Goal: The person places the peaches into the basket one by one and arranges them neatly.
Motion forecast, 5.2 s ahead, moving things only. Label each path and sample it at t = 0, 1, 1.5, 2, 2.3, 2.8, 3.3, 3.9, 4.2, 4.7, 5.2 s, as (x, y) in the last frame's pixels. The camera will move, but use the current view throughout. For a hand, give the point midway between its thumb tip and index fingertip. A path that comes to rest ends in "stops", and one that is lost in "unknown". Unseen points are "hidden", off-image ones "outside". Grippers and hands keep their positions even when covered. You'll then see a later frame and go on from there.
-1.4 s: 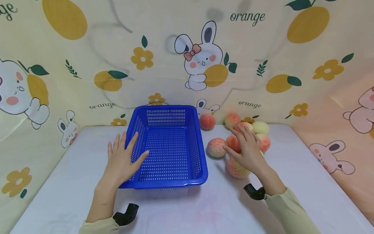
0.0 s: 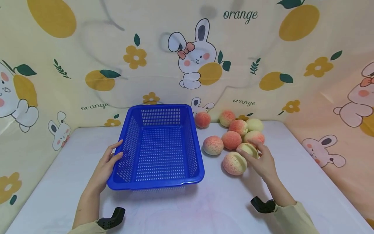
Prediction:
pale yellow peach: (247, 151) (247, 153) (247, 144) (238, 136) (229, 132) (213, 127) (196, 124) (179, 124) (174, 125) (169, 133) (171, 135)
right hand: (247, 145) (251, 148) (253, 138) (245, 130) (235, 126) (217, 121) (201, 117) (183, 118) (176, 120) (171, 128) (173, 131)

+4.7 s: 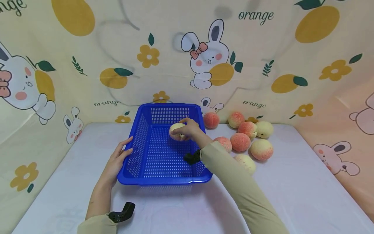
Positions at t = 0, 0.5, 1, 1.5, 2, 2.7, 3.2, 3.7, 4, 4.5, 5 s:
pale yellow peach: (178, 132) (180, 134) (181, 135) (182, 141) stops
speckled pink peach: (223, 144) (223, 144) (223, 144) (223, 144) (223, 144) (223, 144) (223, 144) (223, 144) (223, 147) (220, 146) (221, 133)
right hand: (180, 127) (181, 130) (182, 131) (184, 126) (195, 120) (214, 123) (221, 127) (221, 133) (220, 140) (218, 141) (219, 129)

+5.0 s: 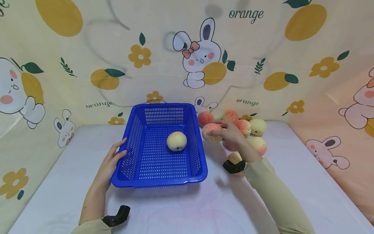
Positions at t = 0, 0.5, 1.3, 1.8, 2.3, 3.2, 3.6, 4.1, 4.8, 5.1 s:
speckled pink peach: (212, 133) (210, 128) (192, 120) (176, 126) (163, 132) (155, 146) stops
right hand: (213, 128) (212, 121) (194, 114) (178, 120) (164, 127) (153, 143) (151, 143) (152, 141) (158, 135) (163, 135)

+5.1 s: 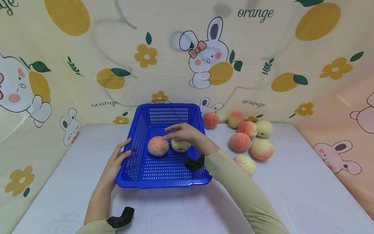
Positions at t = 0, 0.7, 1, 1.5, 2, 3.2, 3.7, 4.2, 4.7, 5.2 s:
large speckled yellow-pink peach: (244, 165) (244, 165) (244, 165) (244, 165) (244, 165) (245, 169) (246, 172) (239, 159) (228, 142) (211, 132)
right hand: (168, 135) (187, 130) (198, 130) (217, 134) (230, 142) (242, 161) (243, 165) (239, 151) (230, 135) (213, 124)

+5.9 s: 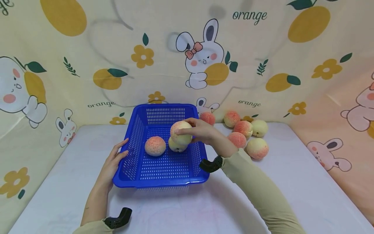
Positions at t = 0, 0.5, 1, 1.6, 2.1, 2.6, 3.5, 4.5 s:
large speckled yellow-pink peach: (182, 133) (169, 139) (163, 142) (163, 144) (163, 152) (166, 149) stops
right hand: (182, 127) (169, 136) (163, 138) (165, 141) (165, 147) (169, 138) (195, 124) (225, 122)

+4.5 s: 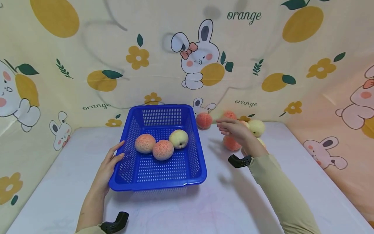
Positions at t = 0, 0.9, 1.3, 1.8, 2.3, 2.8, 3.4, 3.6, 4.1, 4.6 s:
red-pink peach: (232, 142) (232, 141) (229, 142) (216, 144) (210, 135) (206, 123) (194, 116) (189, 115) (174, 116) (164, 120)
right hand: (222, 122) (229, 129) (227, 135) (219, 139) (213, 130) (210, 118) (198, 110) (193, 109) (179, 111) (168, 116)

